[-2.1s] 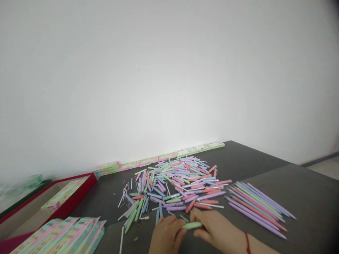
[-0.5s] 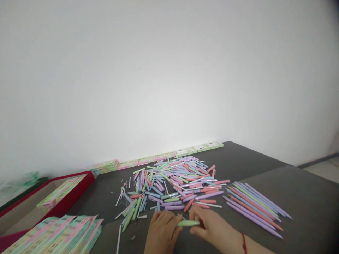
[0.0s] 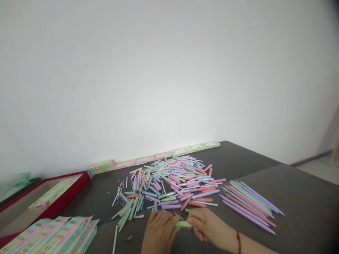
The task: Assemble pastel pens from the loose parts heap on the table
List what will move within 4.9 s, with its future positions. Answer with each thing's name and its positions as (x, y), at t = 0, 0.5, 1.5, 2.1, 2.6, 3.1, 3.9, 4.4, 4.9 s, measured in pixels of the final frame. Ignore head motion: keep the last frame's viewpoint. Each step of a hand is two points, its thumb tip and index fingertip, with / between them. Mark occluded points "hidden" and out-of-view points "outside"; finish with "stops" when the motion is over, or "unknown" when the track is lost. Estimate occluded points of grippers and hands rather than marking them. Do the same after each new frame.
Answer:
green pen: (180, 224) (180, 224) (170, 234) (169, 241) (167, 237) (171, 247) (170, 216) (173, 219) (173, 227)
left hand: (176, 227)/(182, 221) (178, 226)/(182, 221) (154, 206)/(157, 221) (153, 206)/(157, 226) (153, 207)/(160, 231) (157, 209)/(160, 229) (158, 206)/(159, 204) (161, 208)/(165, 207) (152, 205)/(157, 220)
right hand: (188, 221)/(192, 231) (188, 224)/(190, 234) (180, 247)/outside outside unknown

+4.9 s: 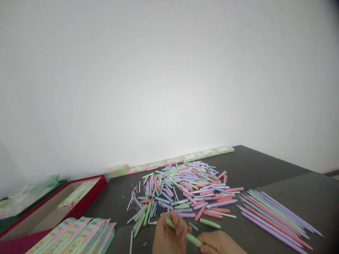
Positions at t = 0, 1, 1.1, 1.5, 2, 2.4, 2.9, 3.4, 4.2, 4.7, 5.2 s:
green pen: (188, 236) (188, 246) (188, 246) (180, 238) (177, 237) (180, 240) (182, 247) (183, 249) (182, 245) (180, 245) (182, 249)
left hand: (167, 211)/(172, 227) (172, 213)/(174, 227) (172, 212)/(172, 227) (168, 210)/(164, 225) (160, 208)/(159, 225) (165, 210)/(164, 227) (166, 215)/(169, 228) (167, 214)/(169, 227) (166, 213)/(167, 222) (162, 210)/(165, 223) (165, 213)/(168, 225)
right hand: (198, 246)/outside outside outside outside outside outside outside unknown

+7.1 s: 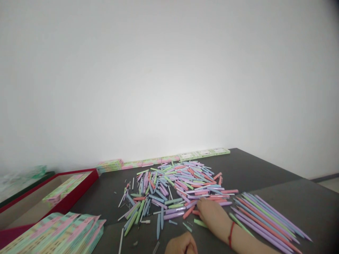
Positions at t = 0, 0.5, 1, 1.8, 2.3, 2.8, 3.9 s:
purple pen barrel: (174, 215) (170, 216) (174, 206) (189, 242) (173, 230) (180, 221) (173, 225)
right hand: (199, 208)/(198, 209) (183, 213)/(180, 212) (176, 209)/(177, 218) (200, 226)/(199, 236) (182, 211)/(179, 211) (180, 228)/(177, 231) (190, 243)/(183, 244)

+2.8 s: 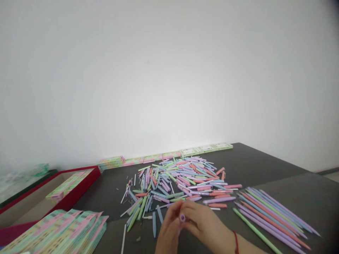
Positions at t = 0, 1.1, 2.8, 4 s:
purple pen barrel: (183, 218) (177, 221) (188, 226) (186, 220)
left hand: (180, 220)/(182, 204) (174, 215)/(183, 216) (191, 226)/(192, 230) (178, 210)/(176, 211)
right hand: (182, 224)/(180, 227) (193, 238)/(186, 239) (145, 189)/(146, 185) (191, 224)/(194, 226)

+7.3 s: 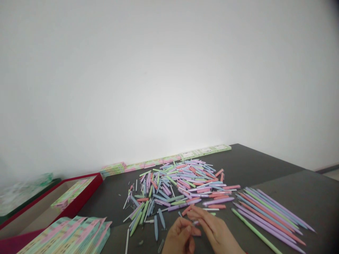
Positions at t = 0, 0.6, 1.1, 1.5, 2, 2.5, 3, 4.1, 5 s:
purple pen barrel: (192, 229) (191, 227) (194, 231) (192, 236) (192, 228) (194, 230) (192, 235) (201, 249) (195, 247)
left hand: (191, 225)/(190, 230) (192, 224)/(193, 232) (194, 227)/(193, 230) (185, 237)/(193, 234) (188, 233)/(191, 233) (194, 233)/(196, 235) (190, 239)/(195, 237) (200, 248)/(200, 242) (187, 240)/(193, 241)
right hand: (198, 220)/(189, 208) (197, 231)/(190, 219) (197, 221)/(199, 226) (202, 218)/(204, 219) (208, 225)/(205, 227) (201, 229)/(193, 226) (205, 227)/(196, 219) unknown

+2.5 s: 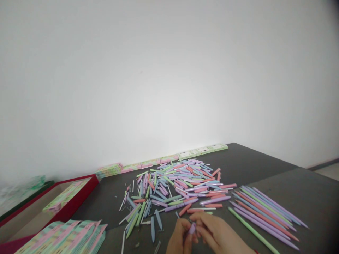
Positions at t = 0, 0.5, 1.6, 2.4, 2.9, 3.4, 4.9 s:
purple pen barrel: (191, 230) (189, 235) (198, 249) (192, 248) (183, 248) (195, 248) (194, 248)
purple pen tip section: (191, 200) (191, 200) (191, 200) (191, 200) (191, 200) (190, 200) (207, 225)
white pen refill: hidden hidden hidden (201, 217) (195, 242) (191, 227) (186, 239)
left hand: (190, 233)/(193, 235) (187, 239)/(192, 237) (197, 248)/(197, 242) (184, 241)/(190, 241) (194, 236)/(195, 241) (192, 227)/(191, 238) (190, 234)/(196, 234)
right hand: (198, 229)/(190, 226) (202, 226)/(193, 219) unknown

